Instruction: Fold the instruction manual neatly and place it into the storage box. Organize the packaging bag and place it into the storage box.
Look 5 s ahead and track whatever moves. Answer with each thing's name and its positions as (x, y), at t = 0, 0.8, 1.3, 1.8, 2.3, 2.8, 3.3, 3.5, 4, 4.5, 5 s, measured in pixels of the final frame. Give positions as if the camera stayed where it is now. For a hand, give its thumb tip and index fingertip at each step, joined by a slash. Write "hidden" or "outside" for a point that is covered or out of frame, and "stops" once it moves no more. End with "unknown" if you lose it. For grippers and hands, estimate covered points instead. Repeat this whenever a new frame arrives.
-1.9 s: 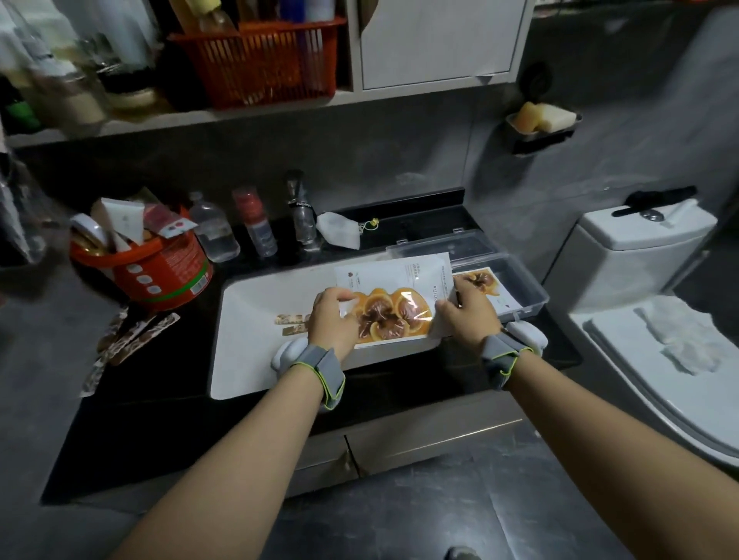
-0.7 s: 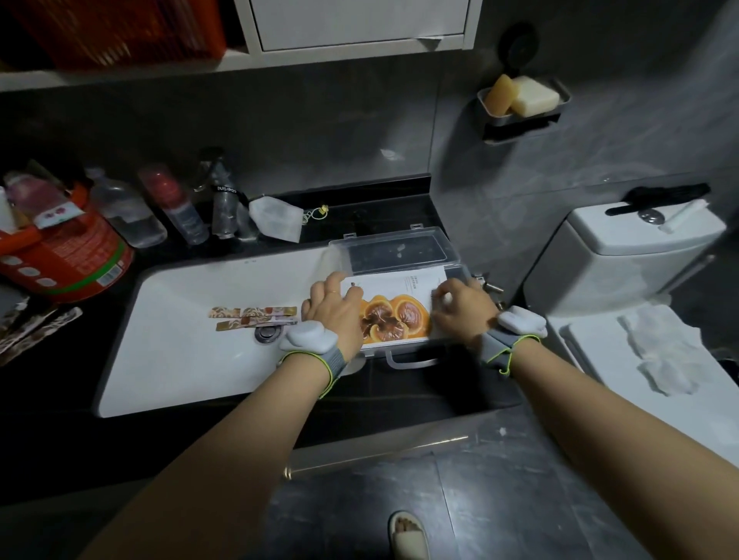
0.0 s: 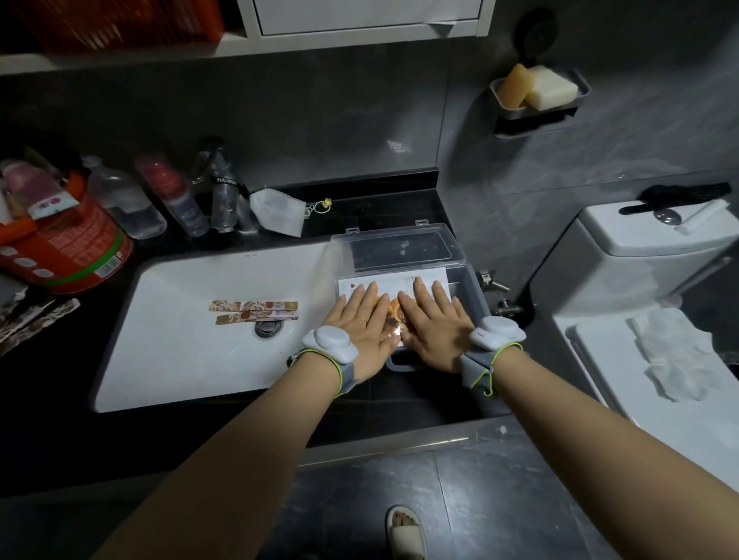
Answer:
bunch of brown stick sachets: (254, 311) (254, 311) (254, 311) (254, 311) (254, 311) (255, 308) (261, 323) (257, 320) (235, 307) (180, 297) (104, 320)
left hand: (394, 331)/(385, 290) (389, 324)/(377, 284) (308, 312)/(294, 274) (187, 327)/(174, 287) (201, 331)/(200, 297) (234, 320)/(243, 298) (237, 316)/(243, 308) (224, 317)/(231, 310) (215, 319)/(218, 309) (156, 325)/(157, 298) (35, 333)/(31, 319)
right hand: (400, 329)/(401, 288) (397, 323)/(396, 289) (321, 304)/(311, 271) (223, 324)/(222, 289) (244, 329)/(247, 300) (245, 311)/(260, 300) (266, 334)/(264, 313) (257, 316)/(263, 307) (202, 295)/(212, 304) (148, 303)/(140, 303) (69, 327)/(58, 322)

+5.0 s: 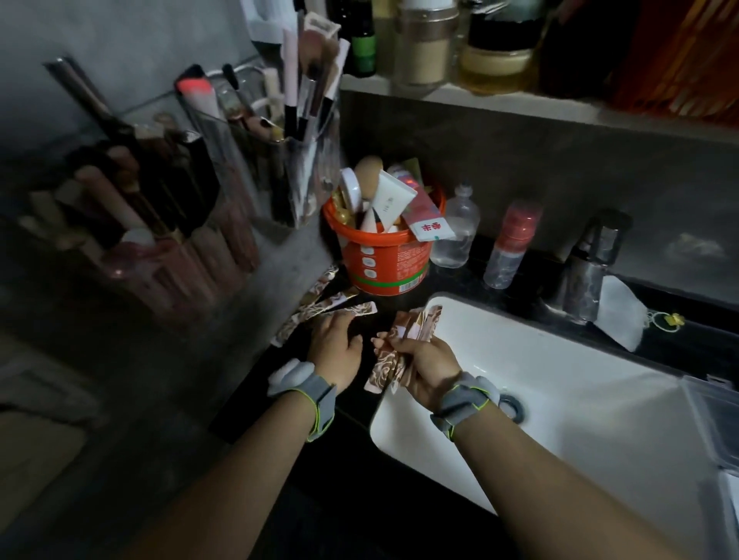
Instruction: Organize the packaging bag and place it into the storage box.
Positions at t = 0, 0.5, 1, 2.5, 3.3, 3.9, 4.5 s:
bunch of brown stick sachets: (403, 345) (383, 339) (387, 339) (359, 338) (349, 338) (436, 372) (704, 480)
bunch of brown stick sachets: (323, 305) (338, 297) (341, 288) (335, 311) hidden hidden hidden
left hand: (357, 334)/(351, 313) (340, 327)/(322, 291) (330, 309)/(325, 302) (338, 312)/(349, 303) (374, 357)/(360, 326) (471, 355)/(466, 341) outside
right hand: (387, 346)/(381, 337) (368, 343)/(363, 333) (372, 341)/(368, 328) (332, 344)/(337, 315) (347, 355)/(342, 334) (417, 376)/(420, 352) (715, 471)/(684, 452)

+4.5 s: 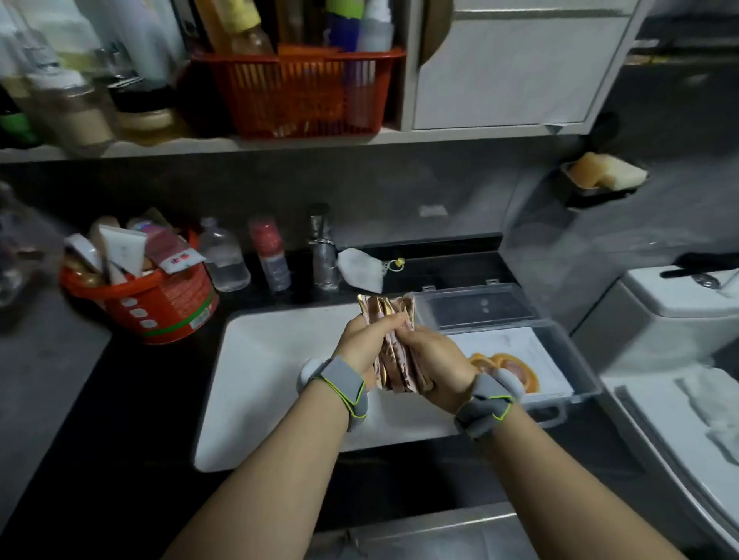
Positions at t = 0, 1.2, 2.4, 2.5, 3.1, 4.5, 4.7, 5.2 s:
bunch of brown stick sachets: (393, 343) (530, 360) (522, 360) (517, 357) (548, 355) (542, 361) (544, 361) (550, 358)
left hand: (405, 322)/(408, 323) (551, 323)/(528, 331) (548, 325)/(514, 331) (541, 327)/(508, 333) (579, 323)/(551, 335) (543, 331)/(552, 337) (543, 332)/(553, 337) (564, 331)/(558, 333)
right hand: (395, 335)/(378, 333) (568, 326)/(575, 340) (570, 351)/(560, 355) (563, 353)/(559, 359) (555, 355)/(576, 350) (573, 363)/(579, 364) (569, 371)/(577, 377) (570, 373)/(572, 368)

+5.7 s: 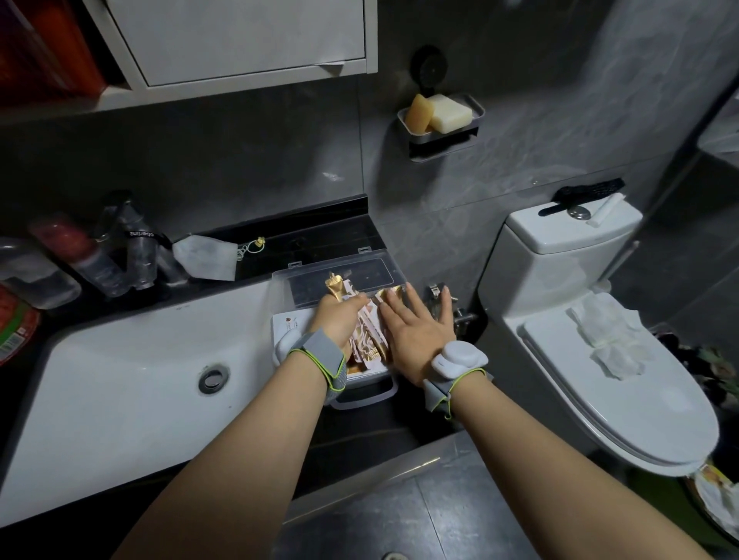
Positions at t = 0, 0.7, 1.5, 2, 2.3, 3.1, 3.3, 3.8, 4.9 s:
bunch of brown stick sachets: (364, 329) (362, 329) (389, 323) (395, 325) (398, 326) (403, 329) (405, 330) (397, 335) (403, 328)
left hand: (368, 297)/(364, 298) (369, 297)/(369, 303) (392, 299)/(389, 288) (370, 318)/(385, 310) (372, 313)/(378, 284) (400, 330)/(396, 297) (401, 337)/(394, 301) (386, 318)/(384, 288) (403, 353)/(404, 316)
right hand: (387, 323)/(382, 295) (399, 314)/(386, 310) (393, 319)/(406, 313) (411, 315)/(405, 311) (408, 316)/(407, 313) (406, 333)/(401, 300) (404, 329)/(404, 301) (405, 325)/(407, 299) (424, 351)/(403, 315)

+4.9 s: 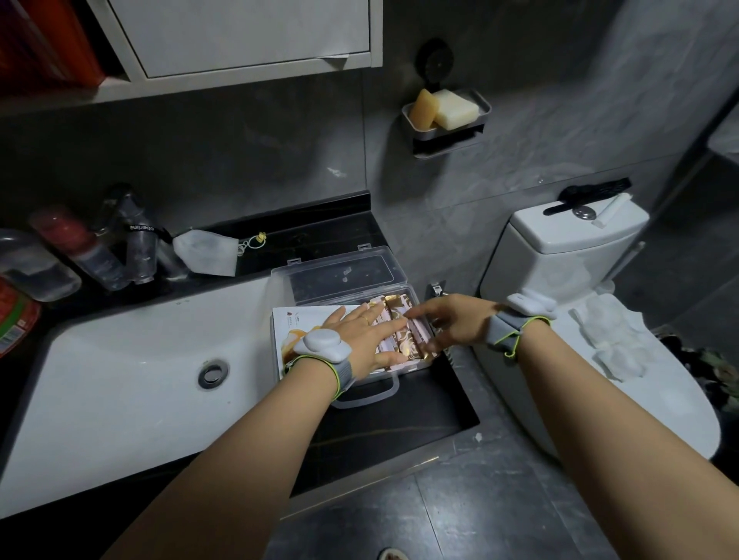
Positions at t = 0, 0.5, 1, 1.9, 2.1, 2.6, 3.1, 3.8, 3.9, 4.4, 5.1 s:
bunch of brown stick sachets: (403, 330) (399, 332) (401, 333) (371, 310) (371, 310) (371, 310) (371, 310) (404, 332) (407, 332) (396, 327) (396, 327)
left hand: (403, 353)/(404, 316) (404, 354)/(403, 314) (406, 359)/(402, 313) (345, 336)/(329, 303) (346, 337)/(329, 300) (344, 339)/(324, 302) (339, 339)/(323, 299) (404, 341)/(394, 304) (407, 347)/(394, 305) (398, 343)/(379, 293) (383, 332)/(377, 298)
right hand: (424, 351)/(403, 314) (410, 340)/(397, 304) (411, 350)/(396, 305) (374, 336)/(375, 300) (370, 336)/(379, 297) (355, 337)/(361, 299) (347, 348)/(377, 297) (423, 341)/(410, 318) (420, 344)/(407, 321) (415, 330)/(426, 312) (420, 321)/(411, 310)

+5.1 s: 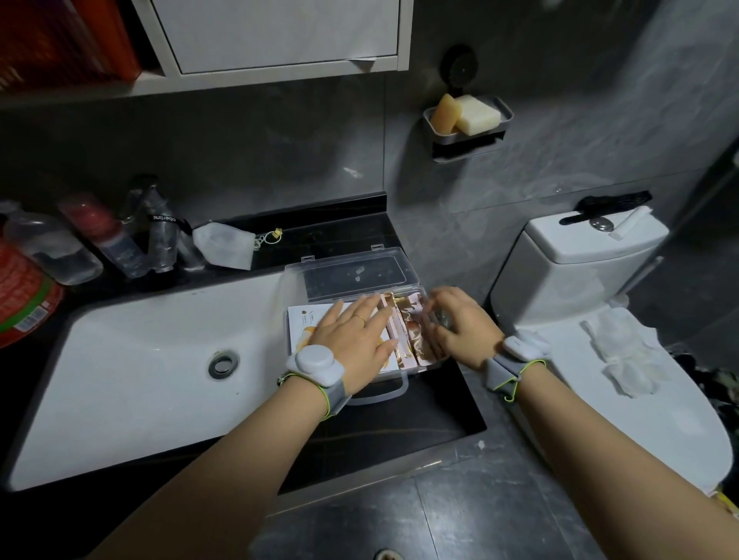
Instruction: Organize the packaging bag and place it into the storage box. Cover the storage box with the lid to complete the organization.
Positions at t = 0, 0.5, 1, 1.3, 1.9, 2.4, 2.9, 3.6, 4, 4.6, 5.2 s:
clear plastic box lid: (352, 275) (352, 275) (352, 275) (348, 273) (349, 254) (357, 291) (366, 338) stops
left hand: (394, 332)/(389, 298) (360, 334)/(343, 296) (308, 291)/(284, 277) (303, 288)/(283, 277) (292, 268)/(252, 227) (289, 298)/(299, 277) (316, 369)/(321, 330) (320, 368)/(322, 329) (325, 383)/(323, 338) (327, 385)/(327, 338) (323, 389)/(323, 346)
right hand: (431, 323)/(423, 312) (388, 346)/(390, 301) (422, 273)/(415, 263) (411, 279)/(407, 262) (407, 246)/(419, 212) (427, 285)/(409, 272) (431, 359)/(416, 323) (437, 356)/(428, 341) (436, 359)/(434, 352) (430, 376)/(428, 346) (426, 374)/(427, 343)

